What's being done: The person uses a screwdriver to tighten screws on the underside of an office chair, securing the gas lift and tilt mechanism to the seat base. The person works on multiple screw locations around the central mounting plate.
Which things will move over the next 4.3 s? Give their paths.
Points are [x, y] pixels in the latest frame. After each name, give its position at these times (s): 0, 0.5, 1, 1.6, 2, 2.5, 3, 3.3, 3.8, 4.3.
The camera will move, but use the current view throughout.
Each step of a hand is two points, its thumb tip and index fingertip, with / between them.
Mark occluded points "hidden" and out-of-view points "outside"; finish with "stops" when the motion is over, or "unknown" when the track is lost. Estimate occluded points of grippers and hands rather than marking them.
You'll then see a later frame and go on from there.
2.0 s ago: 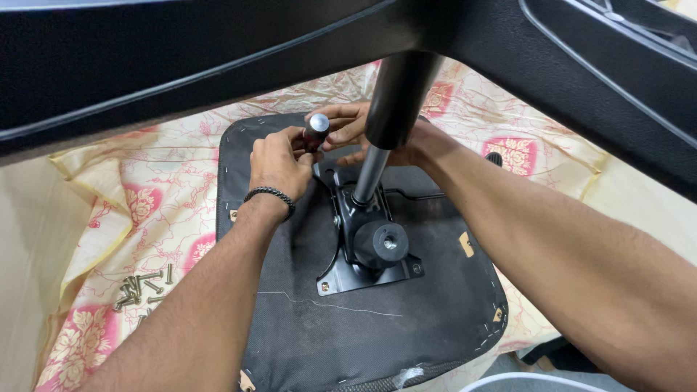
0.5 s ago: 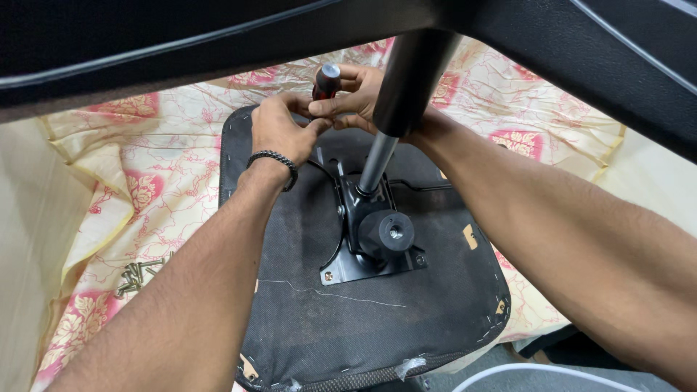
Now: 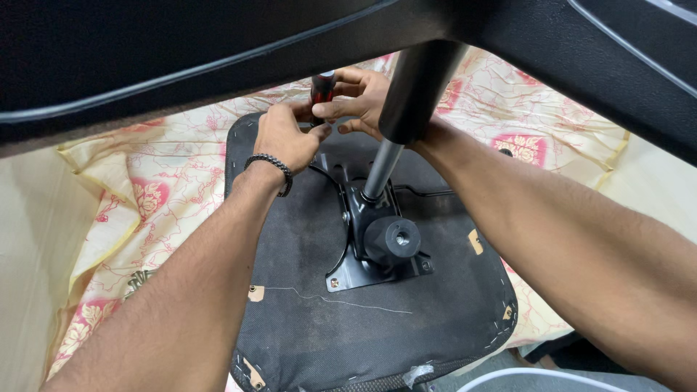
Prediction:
left hand: [325, 129]/[319, 108] [319, 121]/[318, 105] [309, 125]/[311, 110] [311, 128]/[316, 119] [325, 133]/[318, 120] [324, 127]/[322, 116] [320, 129]/[320, 121] [321, 131]/[323, 120] [318, 129]/[321, 117] [326, 125]/[323, 112]
right hand: [320, 111]/[318, 89] [322, 104]/[314, 91] [322, 101]/[305, 90] [329, 107]/[307, 84] [323, 112]/[309, 92] [348, 102]/[332, 88] [403, 129]/[391, 131] [389, 98]/[368, 67] [341, 97]/[320, 80] [333, 106]/[322, 81]

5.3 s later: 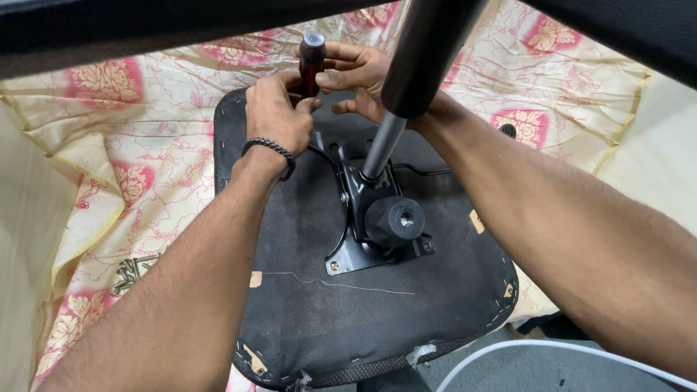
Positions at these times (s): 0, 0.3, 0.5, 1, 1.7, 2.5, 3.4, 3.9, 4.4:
left hand: [316, 100]/[311, 81] [323, 104]/[305, 94] [313, 103]/[308, 88] [324, 102]/[312, 80] [311, 96]/[296, 69] [319, 98]/[293, 59] [312, 101]/[305, 82] [327, 103]/[309, 90] [317, 110]/[306, 91]
right hand: [321, 80]/[303, 57] [313, 93]/[304, 56] [320, 88]/[295, 51] [320, 92]/[300, 57] [329, 78]/[302, 46] [313, 73]/[306, 54] [326, 78]/[311, 49] [315, 85]/[305, 57] [317, 88]/[304, 59]

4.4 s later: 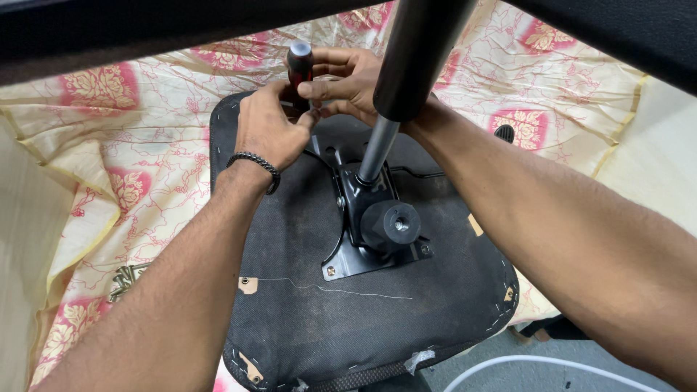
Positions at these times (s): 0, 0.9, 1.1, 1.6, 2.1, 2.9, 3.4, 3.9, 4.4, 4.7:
red and black screwdriver: [300, 81] [296, 87] [294, 82] [297, 86] [297, 87] [291, 91] [294, 94] [296, 89] [301, 91] [301, 96]
right hand: [307, 92]/[294, 64] [310, 93]/[291, 67] [314, 88]/[289, 60] [314, 88]/[296, 64] [312, 82]/[291, 65] [305, 52]/[291, 70] [314, 54]/[294, 74] [312, 77]/[289, 61] [307, 91]/[288, 71] [317, 94]/[296, 71]

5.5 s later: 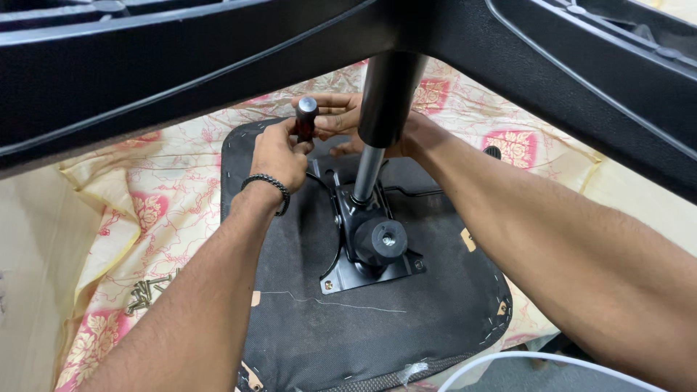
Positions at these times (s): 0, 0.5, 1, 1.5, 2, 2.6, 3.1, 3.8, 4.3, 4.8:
red and black screwdriver: [305, 126] [315, 117] [305, 116] [300, 115] [310, 114] [309, 111] [311, 113] stops
left hand: [304, 146]/[310, 132] [318, 138]/[311, 123] [307, 135]/[308, 113] [310, 131]/[307, 122] [312, 133]/[307, 122] [324, 130]/[315, 123] [316, 135]/[307, 121] [326, 132]/[308, 118] [317, 130]/[313, 104] [321, 134]/[318, 121]
right hand: [321, 123]/[301, 103] [319, 127]/[311, 100] [313, 103]/[312, 96] [310, 107]/[297, 104] [311, 120]/[303, 98] [312, 114]/[310, 94] [313, 119]/[307, 100] [315, 119]/[310, 96] [320, 121]/[310, 101] [328, 123]/[316, 88]

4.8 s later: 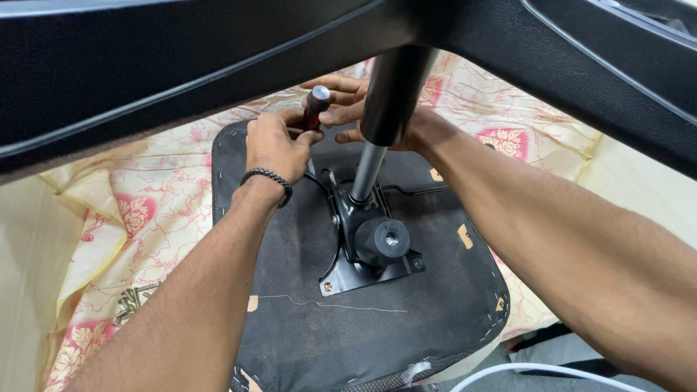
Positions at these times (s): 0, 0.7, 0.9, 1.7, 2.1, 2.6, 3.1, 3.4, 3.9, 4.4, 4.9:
red and black screwdriver: [313, 114] [307, 114] [308, 114] [302, 121] [306, 124] [306, 121] [314, 130] stops
left hand: [317, 136]/[313, 123] [312, 133]/[309, 124] [310, 134]/[308, 125] [310, 136]/[307, 131] [317, 131]/[295, 118] [311, 134]/[305, 123] [317, 142]/[308, 129] [309, 142]/[309, 133] [309, 140]/[308, 129] [320, 145]/[314, 133] [324, 140]/[307, 132]
right hand: [326, 125]/[312, 89] [314, 119]/[297, 100] [313, 119]/[297, 108] [315, 118]/[294, 104] [319, 126]/[304, 106] [317, 117]/[298, 101] [317, 132]/[306, 100] [316, 137]/[301, 103] [311, 136]/[296, 104] [303, 134]/[295, 112] [305, 127]/[300, 102]

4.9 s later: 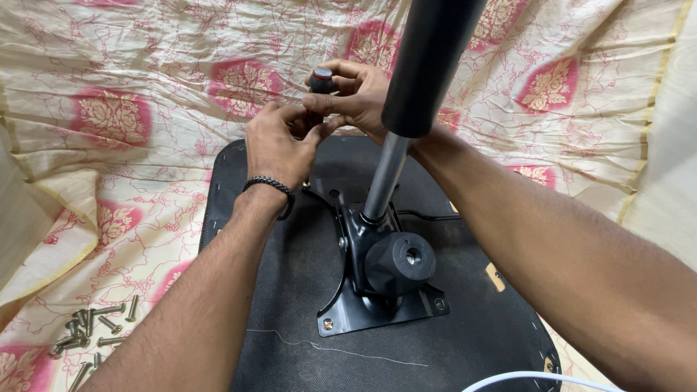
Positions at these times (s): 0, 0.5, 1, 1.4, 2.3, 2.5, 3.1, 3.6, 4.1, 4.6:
left hand: [333, 126]/[314, 117] [332, 130]/[317, 118] [328, 129]/[314, 119] [330, 130]/[316, 113] [327, 129]/[310, 114] [323, 126]/[309, 115] [317, 125]/[311, 111] [316, 121]/[313, 107] [312, 125]/[315, 120] [316, 134]/[310, 124]
right hand: [312, 102]/[307, 79] [307, 105]/[307, 85] [320, 107]/[314, 92] [324, 104]/[310, 84] [324, 94]/[304, 75] [328, 104]/[310, 85] [310, 104]/[305, 93] [312, 106]/[312, 88] [312, 101]/[303, 84] [321, 99]/[304, 76]

